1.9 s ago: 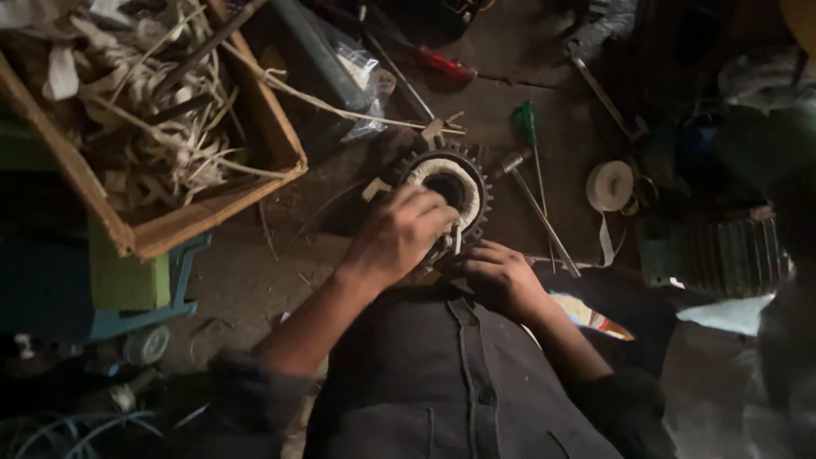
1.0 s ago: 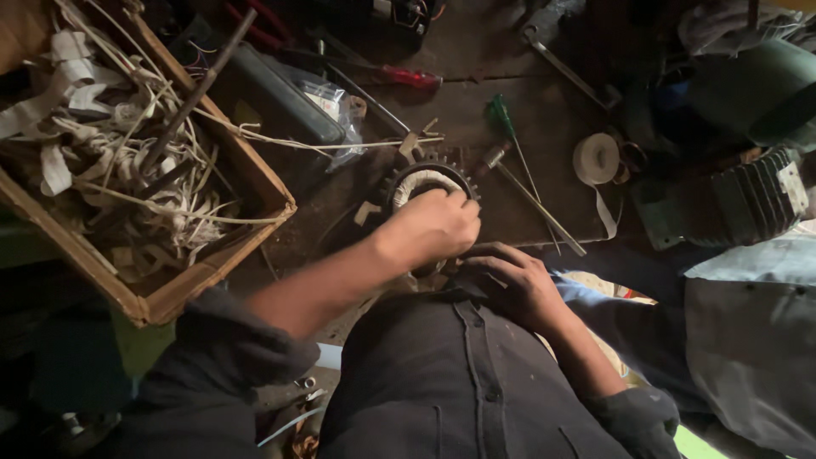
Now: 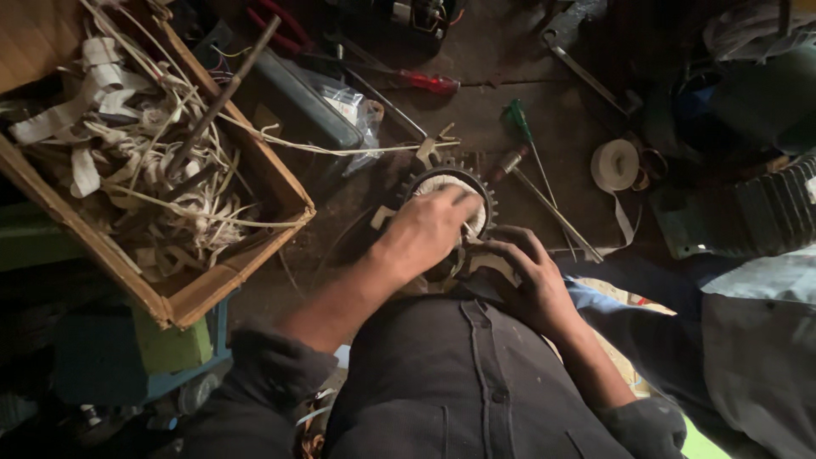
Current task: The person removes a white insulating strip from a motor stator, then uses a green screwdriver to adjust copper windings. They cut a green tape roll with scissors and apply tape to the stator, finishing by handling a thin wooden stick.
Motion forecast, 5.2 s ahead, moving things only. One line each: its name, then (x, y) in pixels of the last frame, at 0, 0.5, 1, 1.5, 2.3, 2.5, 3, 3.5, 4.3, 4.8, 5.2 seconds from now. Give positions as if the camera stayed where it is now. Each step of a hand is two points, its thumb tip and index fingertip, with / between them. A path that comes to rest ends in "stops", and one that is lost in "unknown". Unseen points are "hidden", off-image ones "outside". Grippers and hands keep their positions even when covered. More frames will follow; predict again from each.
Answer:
white insulating strip: (469, 235) (445, 200) (449, 180) (458, 201) (461, 238) (465, 239) (465, 241) (468, 239) (466, 235) (465, 232) (462, 226)
left hand: (458, 215)/(476, 202) (434, 181)/(437, 181) (444, 224)/(451, 212) (459, 246)/(446, 235) (454, 251)/(469, 238) (457, 256)/(460, 246) (461, 257)/(458, 247) (450, 238)/(457, 219) (442, 207)/(449, 199) (452, 268)/(463, 248) (454, 259)/(458, 247)
right hand: (489, 280)/(484, 243) (491, 277)/(496, 248) (474, 244)/(489, 237) (468, 184)/(483, 175) (480, 273)/(488, 252) (482, 273)/(484, 251) (484, 250)/(479, 231) (480, 235)/(475, 222) (474, 229)/(465, 190) (501, 261)/(488, 243) (468, 222)/(470, 203)

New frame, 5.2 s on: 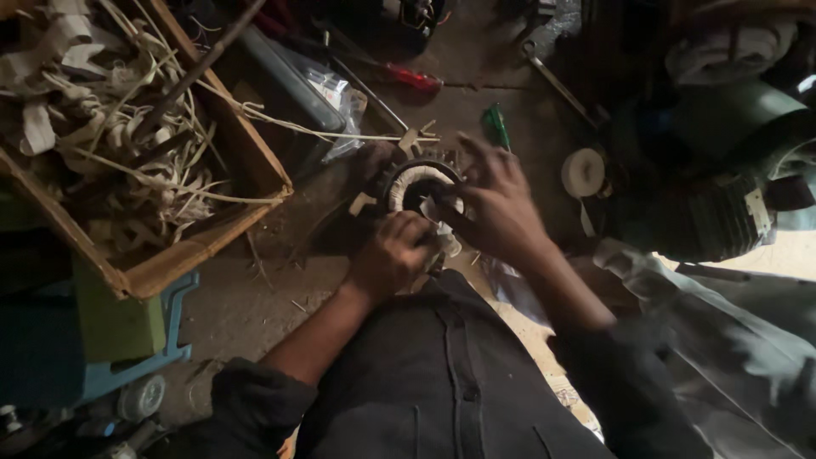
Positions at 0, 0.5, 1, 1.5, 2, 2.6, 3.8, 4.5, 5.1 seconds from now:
white insulating strip: (437, 222) (446, 228) (440, 247) (440, 246) (439, 252) (444, 283) (442, 233) (453, 262) (442, 273)
left hand: (428, 254)/(433, 243) (431, 242)/(444, 222) (438, 214)/(416, 204) (413, 148)/(407, 101) (428, 177)/(410, 173) (434, 273)/(426, 273) (429, 237)/(425, 223) (438, 246)/(425, 252) (418, 257)/(427, 275)
right hand: (444, 219)/(447, 200) (455, 217)/(456, 211) (446, 269)/(440, 266) (398, 287)/(408, 295) (420, 333)/(426, 325) (453, 264)/(439, 243) (479, 259)/(478, 248) (472, 315)/(467, 305) (507, 320)/(487, 319)

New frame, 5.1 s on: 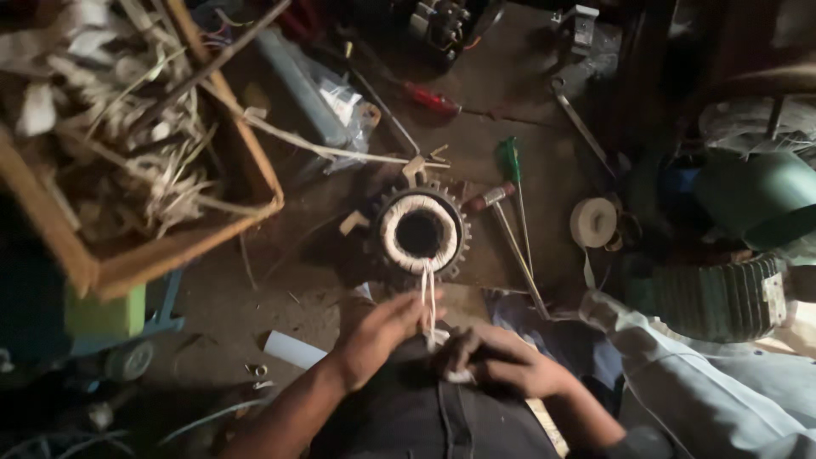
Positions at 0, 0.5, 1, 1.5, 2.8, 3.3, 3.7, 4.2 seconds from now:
white insulating strip: (428, 303) (418, 273) (428, 266) (456, 245) (403, 281) (408, 265) (421, 295) (437, 240)
brass-handled scissors: (624, 233) (624, 233) (624, 233) hidden hidden (538, 282) (447, 281) (505, 336)
left hand: (407, 283)/(413, 302) (440, 324)/(427, 316) (419, 299)/(423, 290) (409, 292)/(415, 279) (373, 294)/(371, 280) (394, 259)/(397, 259) (410, 319)/(412, 311) (437, 268)/(421, 244)
right hand: (486, 364)/(466, 359) (425, 303)/(416, 275) (445, 279)/(444, 267) (468, 233)/(476, 243) (592, 218)/(619, 221) (533, 310)/(543, 314) (436, 328)/(478, 292) (473, 356)/(497, 367)

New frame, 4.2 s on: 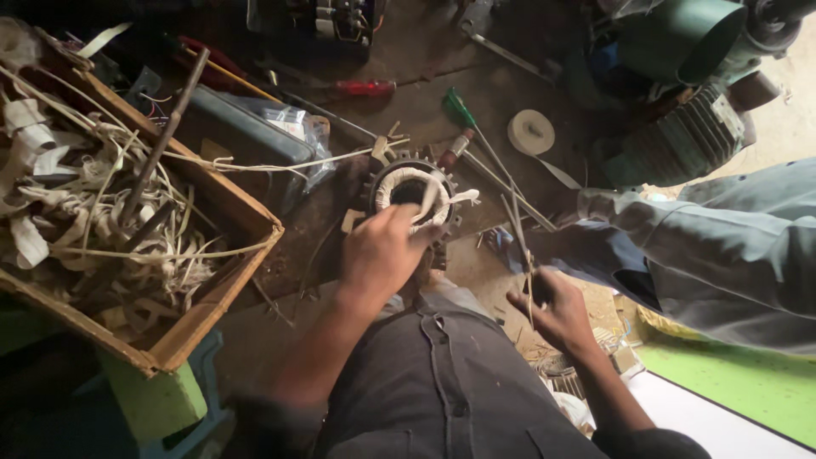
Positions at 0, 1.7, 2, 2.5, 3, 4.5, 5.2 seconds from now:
finned motor stator: (412, 201) (412, 201) (412, 201) (412, 201) (412, 201) (496, 197) (512, 183)
white insulating strip: (430, 204) (392, 246) (554, 71) (547, 79) (539, 78) stops
brass-handled scissors: (527, 261) (552, 160) stops
small metal hammer: (490, 175) (490, 175) (490, 175) (490, 175) (497, 130) (490, 112) (490, 112)
long thin white sleeved wire: (300, 166) (300, 166) (300, 166) (300, 166) (300, 166) (300, 166) (288, 112)
left hand: (441, 227)/(417, 215) (292, 232)/(314, 229) (452, 133)/(441, 108) (351, 228)/(346, 210) (351, 265)/(340, 252) (400, 229)/(381, 190) (350, 103)/(320, 70)
right hand: (508, 296)/(532, 295) (470, 274)/(438, 252) (596, 71)/(591, 46) (485, 120)/(476, 97) (479, 129)/(454, 96) (494, 239)/(496, 220) (545, 185)/(516, 177)

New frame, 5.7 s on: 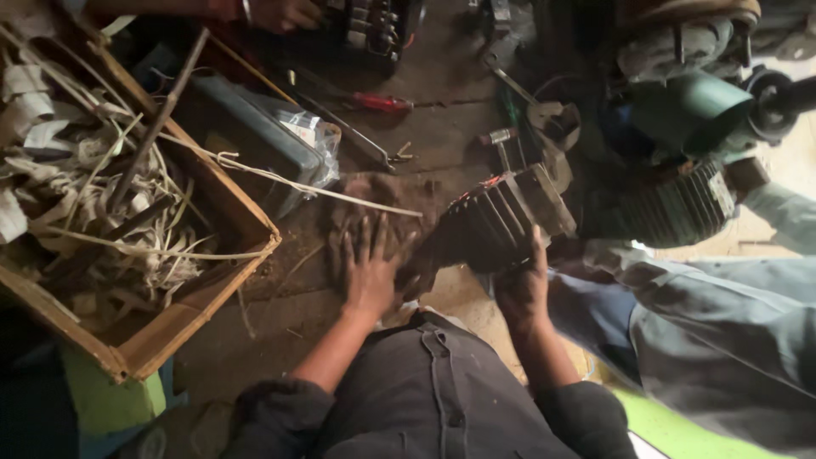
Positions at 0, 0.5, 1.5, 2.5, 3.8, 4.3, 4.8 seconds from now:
finned motor stator: (505, 219) (493, 212) (494, 218) (492, 225) (494, 223) (480, 220) (429, 233)
brown rag: (383, 229) (381, 239) (368, 238) (372, 237) (382, 235) (383, 230) (370, 234)
left hand: (419, 279)/(414, 228) (389, 211)/(382, 204) (416, 265)/(410, 233) (425, 273)/(407, 210) (414, 227)/(419, 184) (418, 223)/(413, 179) (394, 249)/(383, 204)
right hand: (535, 226)/(507, 208) (527, 233)/(492, 218) (480, 179)/(479, 154) (513, 194)/(517, 192) (529, 195)/(512, 199) (517, 179)/(506, 194) (442, 255)/(440, 229)

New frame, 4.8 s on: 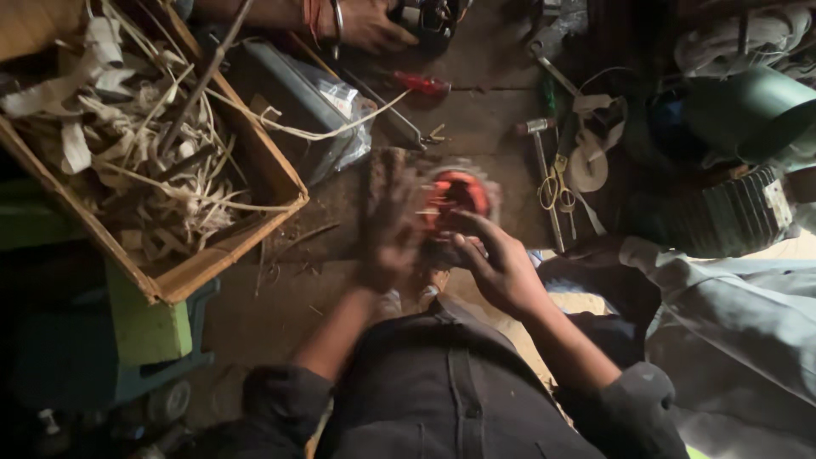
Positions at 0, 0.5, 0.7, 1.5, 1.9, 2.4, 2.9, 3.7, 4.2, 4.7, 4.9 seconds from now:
finned motor stator: (451, 207) (437, 208) (434, 211) (417, 209) (418, 211) (419, 203) (424, 205) (438, 207) stops
brass-handled scissors: (556, 182) (556, 182) (556, 182) (556, 182) (556, 182) (578, 177) (567, 206) stops
green-handled screwdriver: (548, 97) (548, 97) (548, 97) (548, 97) (547, 94) (614, 19) (584, 162) (609, 208) (618, 385) (661, 302) (614, 239)
left hand: (418, 227)/(411, 182) (402, 197)/(398, 176) (407, 197)/(403, 163) (412, 240)/(405, 213) (405, 230)/(402, 212) (424, 217)/(409, 202) (425, 188)/(404, 180) (450, 250)/(444, 170) (451, 249)/(445, 171) stops
right hand: (465, 239)/(466, 214) (474, 243)/(490, 215) (473, 234)/(482, 204) (545, 136)/(551, 123) (540, 105)/(552, 109) (596, 51)/(604, 38) (519, 187)/(523, 183) (495, 254)/(483, 239) (502, 293)/(500, 291) (490, 273)/(493, 251) (493, 264)/(482, 245)

